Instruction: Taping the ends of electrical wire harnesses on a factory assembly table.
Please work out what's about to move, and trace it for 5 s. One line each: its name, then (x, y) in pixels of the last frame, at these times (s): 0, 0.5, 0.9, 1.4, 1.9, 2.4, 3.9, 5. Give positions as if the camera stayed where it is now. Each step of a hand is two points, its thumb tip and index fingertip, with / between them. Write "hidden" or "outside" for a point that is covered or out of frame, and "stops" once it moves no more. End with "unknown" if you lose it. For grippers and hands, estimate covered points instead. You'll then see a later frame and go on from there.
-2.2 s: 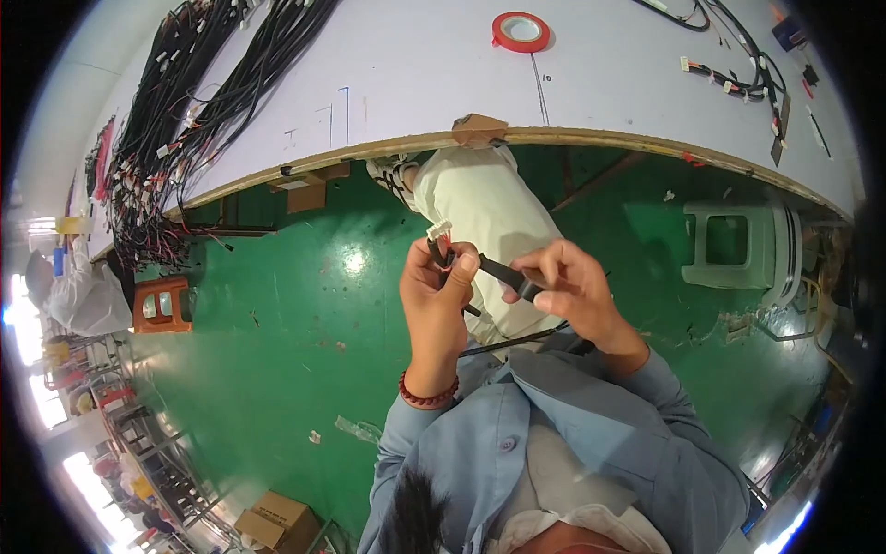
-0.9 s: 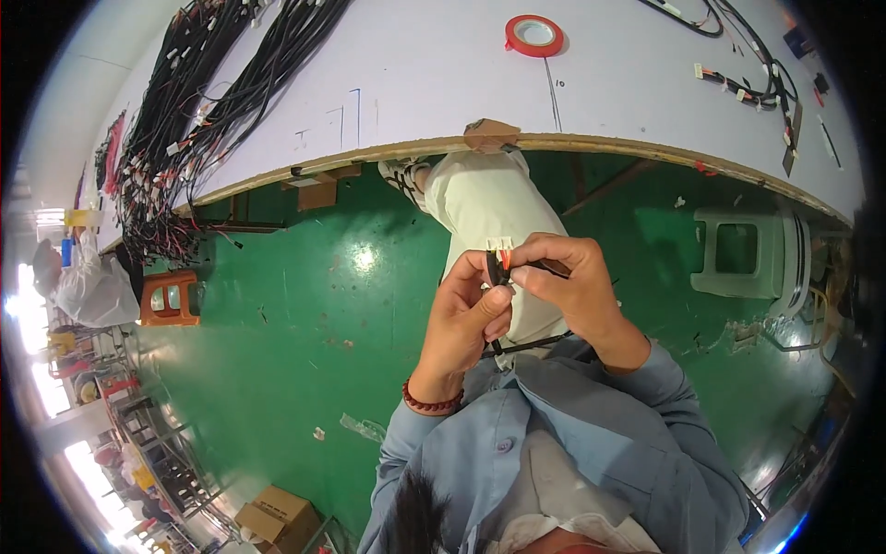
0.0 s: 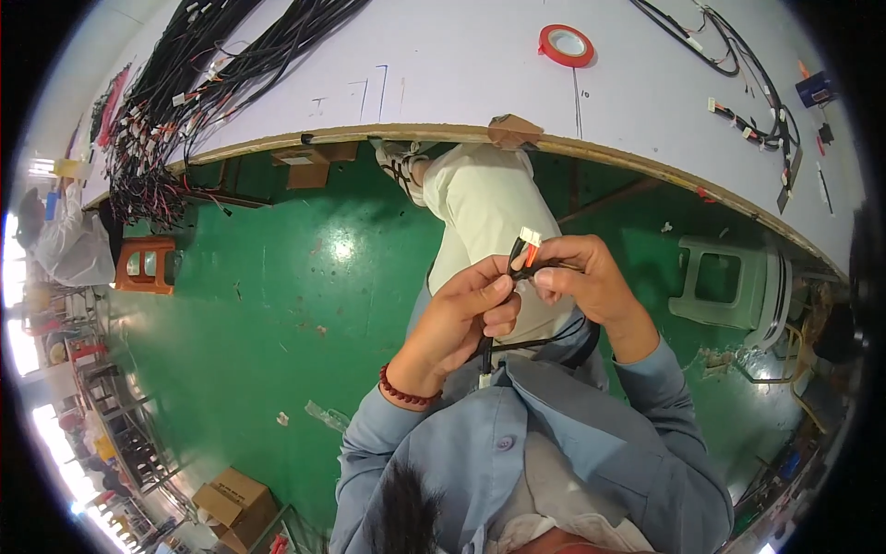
black wire harness with white connectors: (516, 269) (515, 261) (525, 263) (515, 258) (511, 258) (514, 261) (495, 254) (534, 275)
black tape roll: (565, 269) (573, 277) (579, 279) (578, 267) (574, 281) (572, 288) hidden (669, 101)
left hand: (508, 271)/(526, 264) (514, 277)/(509, 261) (521, 267)/(515, 252) (513, 270)/(514, 261) (503, 264)/(508, 263) (505, 268)/(515, 267) (513, 265)/(488, 267) (544, 295)/(543, 271)
right hand: (539, 279)/(523, 266) (537, 277)/(536, 264) (542, 273)/(547, 267) (547, 267)/(540, 266) (538, 277)/(537, 266) (538, 280)/(536, 266) (658, 179)/(666, 173) (554, 296)/(548, 282)

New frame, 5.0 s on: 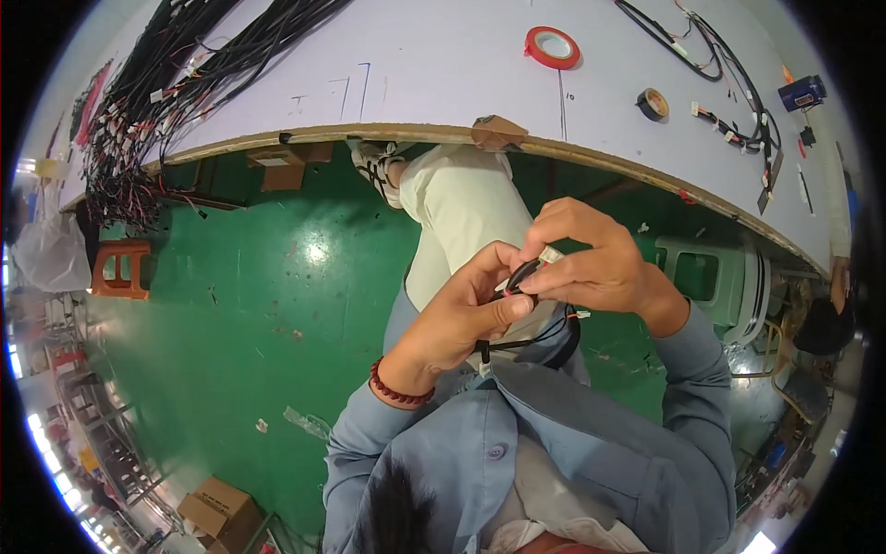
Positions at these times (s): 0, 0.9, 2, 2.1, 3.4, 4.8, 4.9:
black wire harness with white connectors: (519, 278) (538, 296) (500, 272) (501, 273) (512, 261) (469, 260) (492, 253)
left hand: (529, 298)/(527, 274) (526, 307)/(528, 299) (504, 285)/(515, 283) (503, 284)/(516, 282) (508, 280)/(506, 256) (413, 288)/(410, 248) (436, 286)/(438, 255)
right hand: (539, 299)/(534, 285) (543, 313)/(569, 278) (575, 269)/(566, 233) (561, 272)/(554, 239) (526, 265)/(519, 256) (521, 269)/(518, 252) (529, 266)/(526, 246)

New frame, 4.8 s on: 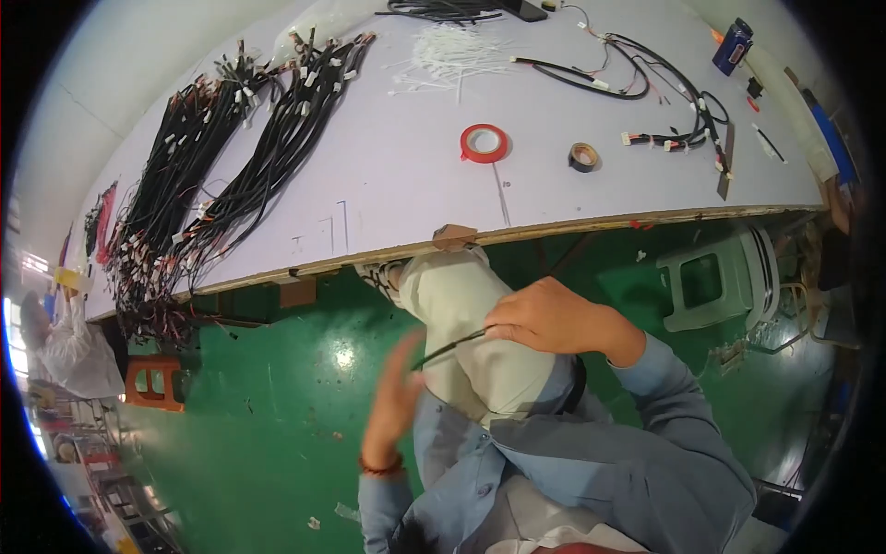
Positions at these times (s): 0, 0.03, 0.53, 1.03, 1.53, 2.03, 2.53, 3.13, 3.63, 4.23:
black wire harness with white connectors: (454, 345) (472, 335) (467, 293) (468, 318) (472, 349) (510, 348) (517, 362) (482, 370) (460, 385) (491, 336)
left hand: (422, 377)/(411, 345) (439, 372)/(435, 346) (464, 328)/(481, 305) (461, 339)/(465, 322) (461, 393)/(440, 353) (498, 381)/(488, 366) (497, 401)/(485, 406) (420, 452)/(413, 455) (363, 418)/(362, 409) (493, 345)/(502, 347)
right hand: (498, 342)/(494, 328) (503, 337)/(499, 321) (580, 165)/(574, 150) (512, 331)/(496, 307) (567, 280)/(539, 292) (564, 280)/(546, 290) (547, 278)/(545, 300) (554, 251)/(550, 268) (492, 335)/(468, 346) (490, 368)/(486, 357)

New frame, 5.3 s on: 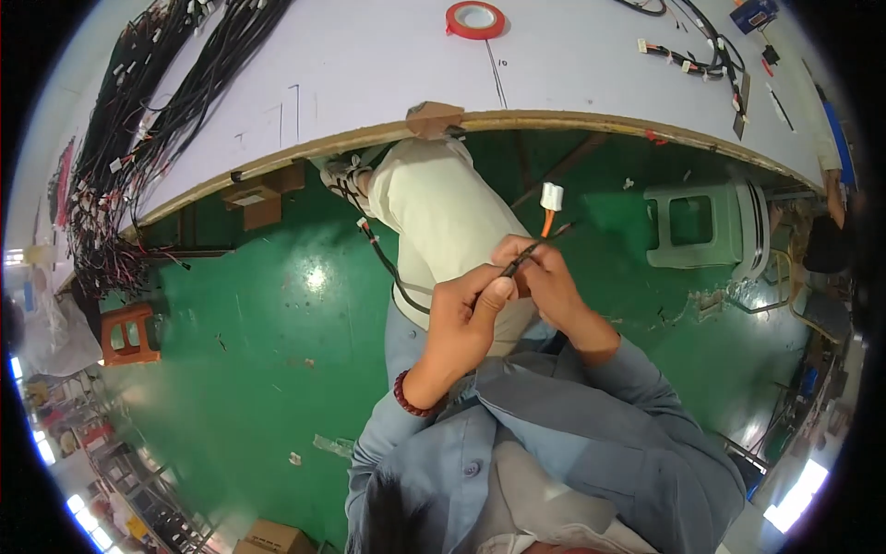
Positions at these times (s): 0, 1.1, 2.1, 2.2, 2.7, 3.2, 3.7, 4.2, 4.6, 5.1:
black wire harness with white connectors: (508, 270) (528, 296) (497, 258) (491, 262) (506, 282) (488, 269) (486, 275) (485, 259) (488, 268) (469, 270)
black tape roll: hidden (522, 286) (517, 276) (501, 241) (494, 261) (509, 281) (476, 262) (512, 273) (495, 247) (466, 257)
left hand: (504, 277)/(508, 294) (518, 308)/(513, 332) (477, 270)/(481, 267) (480, 278)/(487, 272) (496, 290)/(500, 313) (469, 281)/(473, 279) (473, 286)/(482, 305) (465, 276)/(472, 256) (478, 279)/(482, 267) (454, 276)/(455, 293)
right hand: (508, 266)/(504, 276) (541, 312)/(519, 280) (529, 282)/(512, 270) (553, 250)/(527, 245) (514, 298)/(506, 259) (523, 285)/(499, 282) (498, 290)/(487, 250) (529, 272)/(515, 287) (547, 270)/(524, 263) (482, 290)/(472, 266)

